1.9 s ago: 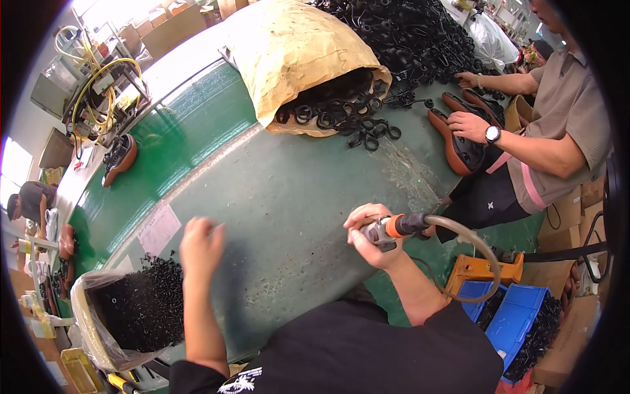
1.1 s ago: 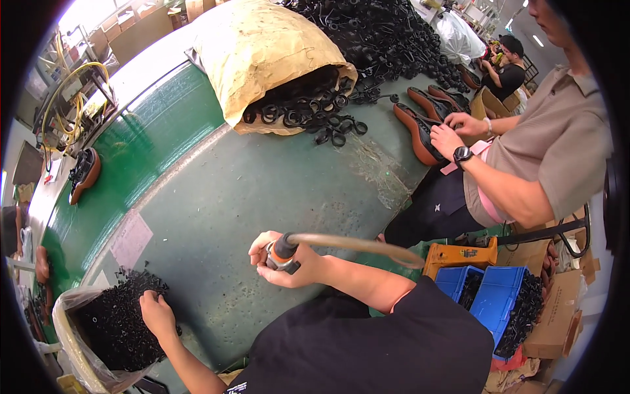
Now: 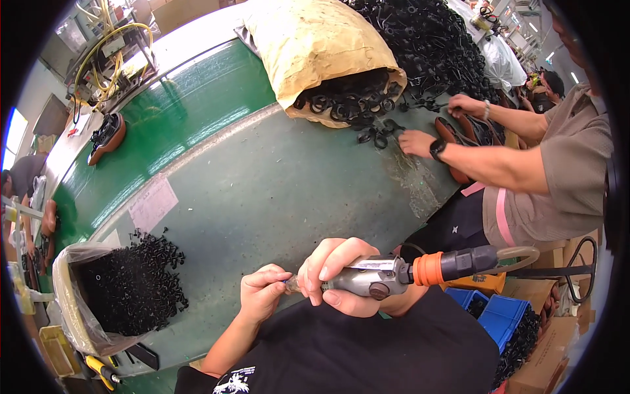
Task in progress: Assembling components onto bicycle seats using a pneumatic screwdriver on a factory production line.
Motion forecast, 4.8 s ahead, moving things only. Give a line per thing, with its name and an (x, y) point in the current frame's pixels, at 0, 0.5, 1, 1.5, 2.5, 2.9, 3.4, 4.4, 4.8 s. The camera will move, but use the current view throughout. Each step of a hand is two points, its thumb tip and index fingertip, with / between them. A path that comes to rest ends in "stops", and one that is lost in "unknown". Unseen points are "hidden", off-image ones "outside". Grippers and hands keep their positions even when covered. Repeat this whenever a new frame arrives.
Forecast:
pneumatic screwdriver: (369, 277) (388, 281) (376, 251) (348, 259) (372, 275) (366, 278) (380, 262) (330, 253) (379, 231)
brown and black bicycle seat: (455, 148) (455, 148) (455, 148) (455, 148) (455, 148) (455, 148) (455, 148) (300, 232) (300, 245)
small black screw: hidden hidden (276, 252) (255, 265) (273, 266) (267, 270) hidden hidden hidden
left hand: (277, 283)/(286, 274) (237, 263)/(236, 250) (172, 279)/(160, 275) (156, 276)/(140, 272) (174, 243)/(166, 242) (193, 246)/(184, 247) (162, 237)/(149, 232) (252, 256)/(233, 221) (268, 252)/(254, 229)
right hand: (323, 296)/(324, 276) (338, 297)/(342, 275) (397, 262)/(400, 231) (347, 272)/(352, 242) (358, 287)/(366, 259) (345, 290)/(349, 266) (352, 273)/(355, 251) (336, 275)/(321, 267) (358, 265)/(351, 236)

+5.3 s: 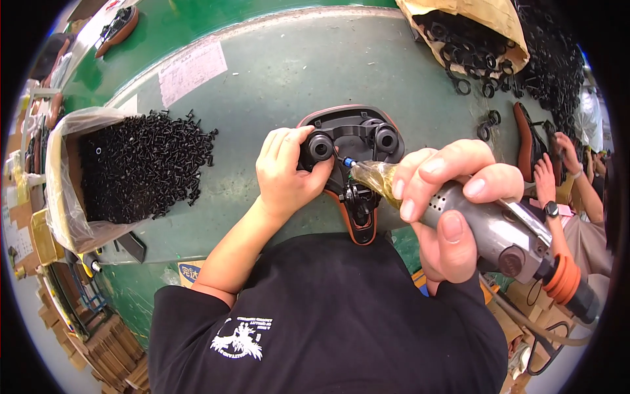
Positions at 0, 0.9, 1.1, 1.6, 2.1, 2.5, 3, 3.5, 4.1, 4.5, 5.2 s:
pneumatic screwdriver: (477, 227) (345, 219) (328, 210) (369, 246) (490, 246) (509, 266) (525, 257) (524, 255) (500, 200) (449, 166) (484, 195)
brown and black bicycle seat: (352, 163) (355, 165) (352, 164) (344, 168) (344, 167) (344, 167) (366, 178) (367, 178) (355, 174) (345, 179) (343, 179)
small black screw: hidden hidden hidden hidden hidden (357, 204) (438, 169) (450, 173) hidden hidden hidden
left hand: (325, 152)/(311, 132) (335, 153)/(326, 125) (337, 154)/(324, 126) (331, 195)/(314, 166) (221, 126)/(218, 125) (351, 210)/(360, 200) (374, 168)/(366, 132) (364, 153)/(359, 127) (345, 158)/(350, 135) (354, 158)/(351, 135) (351, 152)/(366, 130)
right hand: (446, 227)/(477, 189) (338, 203)/(335, 178) (317, 189)/(308, 166) (351, 255)/(357, 220) (475, 252)/(511, 226) (485, 288)/(522, 269) (506, 276)/(537, 262) (501, 263)/(532, 252) (457, 186)/(484, 159) (398, 152)/(418, 125) (442, 173)/(471, 145)

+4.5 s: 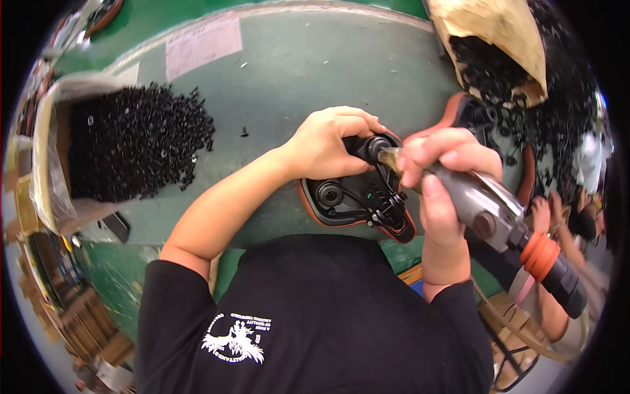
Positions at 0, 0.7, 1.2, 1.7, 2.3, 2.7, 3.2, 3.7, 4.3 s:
pneumatic screwdriver: (472, 202) (500, 237) (483, 199) (391, 188) (494, 270) (468, 306) (476, 307) (440, 274) (349, 265)
brown and black bicycle seat: (354, 187) (354, 187) (243, 17) outside stops
brown and black bicycle seat: (463, 120) (463, 120) (463, 120) (374, 139) (338, 171) (338, 171) (338, 171) (338, 163) (343, 171)
left hand: (364, 165)/(365, 142) (361, 159)/(381, 139) (207, 9)/(199, 3) (249, 129)/(244, 114) (240, 128)/(226, 132) (308, 225)/(320, 221) (336, 253)/(339, 224) (308, 174)/(295, 150) (321, 178)/(305, 154)
right hand: (424, 177)/(453, 157) (466, 209)/(499, 190) (464, 187)/(473, 178) (378, 216)/(370, 204) (469, 274)/(493, 244) (451, 325)/(498, 290) (439, 338)/(473, 306) (379, 256)/(410, 242) (310, 234)/(321, 222)

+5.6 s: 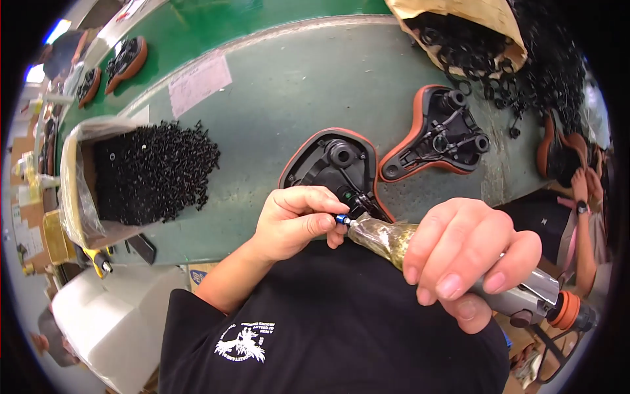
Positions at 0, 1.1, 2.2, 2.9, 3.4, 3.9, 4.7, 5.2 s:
pneumatic screwdriver: (477, 276) (482, 209) (471, 206) (458, 180) (393, 196) (486, 229) (502, 252) (480, 220)
brown and black bicycle seat: (333, 172) (343, 187) (327, 199) (140, 40) stops
brown and black bicycle seat: (438, 135) (438, 135) (438, 135) (438, 135) (346, 146) (346, 158) (357, 158) (358, 161)
small black screw: hidden hidden hidden hidden hidden hidden (373, 168) (348, 147)
left hand: (326, 223)/(341, 210) (333, 169)/(334, 148) (344, 164)/(348, 139) (220, 163)/(212, 155) (222, 167)/(217, 162) (298, 192)/(310, 180) (325, 164)/(314, 113) (332, 148)/(320, 122)
right hand: (451, 304)/(496, 283) (426, 195)/(455, 169) (444, 196)/(462, 157) (439, 175)/(445, 164) (384, 221)/(376, 207) (474, 239)/(493, 201) (468, 262)/(507, 240) (432, 211)/(465, 180)

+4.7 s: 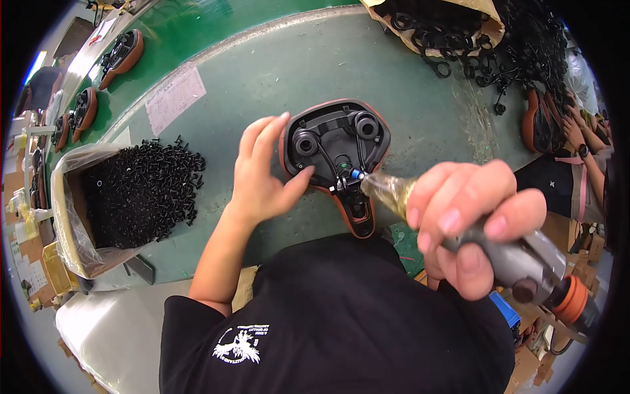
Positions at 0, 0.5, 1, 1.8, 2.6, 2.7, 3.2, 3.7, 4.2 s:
pneumatic screwdriver: (492, 244) (465, 214) (357, 202) (315, 155) (490, 251) (494, 262) (518, 246) (526, 253) (511, 243)
brown and black bicycle seat: (337, 156) (339, 157) (340, 155) (338, 167) (331, 171) (331, 171) (331, 171) (349, 180) (337, 178)
small black screw: (345, 170) (316, 152) hidden hidden hidden hidden hidden hidden hidden
small black screw: hidden hidden hidden hidden hidden hidden (357, 213) (450, 165) (411, 172)
left hand: (305, 166)/(287, 116) (311, 148)/(295, 124) (317, 153)/(300, 132) (321, 152)/(300, 135) (246, 173)/(244, 169) (314, 209)/(320, 196) (363, 224)/(368, 203) (357, 157)/(342, 127) (328, 165)/(329, 116)
right hand: (457, 257)/(497, 232) (413, 207)/(444, 173) (312, 186)/(323, 162) (283, 155)/(274, 129) (461, 268)/(505, 243) (471, 293)/(513, 269) (499, 261)/(528, 228) (510, 269)/(546, 253) (490, 250)/(525, 226)

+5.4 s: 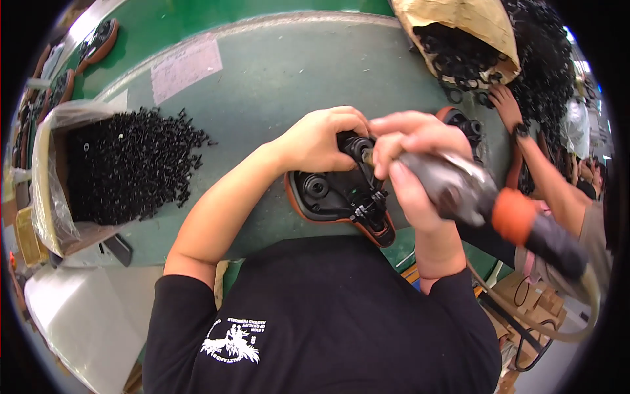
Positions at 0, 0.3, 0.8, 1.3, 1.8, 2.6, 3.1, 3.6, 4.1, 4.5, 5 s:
pneumatic screwdriver: (453, 187) (484, 206) (417, 168) (432, 192) (498, 249) (494, 264) (490, 264) (484, 208) (388, 202) (371, 157) (427, 225)
brown and black bicycle seat: (340, 187) (242, 64) outside outside outside outside outside outside hidden hidden hidden
brown and black bicycle seat: (461, 130) (461, 130) (414, 134) (347, 151) (347, 151) (347, 151) (347, 151) (348, 154) (339, 155) (321, 167) (294, 179)
small black screw: hidden hidden hidden hidden (331, 199) (329, 209) (341, 187) (363, 141) hidden hidden hidden
left hand: (351, 163)/(365, 139) (216, 41)/(204, 28) (214, 147)/(209, 141) (215, 141)/(208, 142) (312, 199)/(323, 187) (324, 216)/(336, 203) (335, 190)/(344, 169) (323, 141)/(314, 117) (331, 145)/(325, 115) (332, 145)/(325, 119) (253, 179)/(241, 167)
right hand: (394, 165)/(412, 141) (463, 192)/(475, 178) (393, 182)/(394, 170) (411, 213)/(411, 196) (479, 269)/(513, 238) (460, 316)/(493, 259) (464, 290)/(496, 263) (438, 200)/(464, 166) (333, 180)/(358, 156) (323, 140)/(334, 127) (413, 241)/(446, 215)

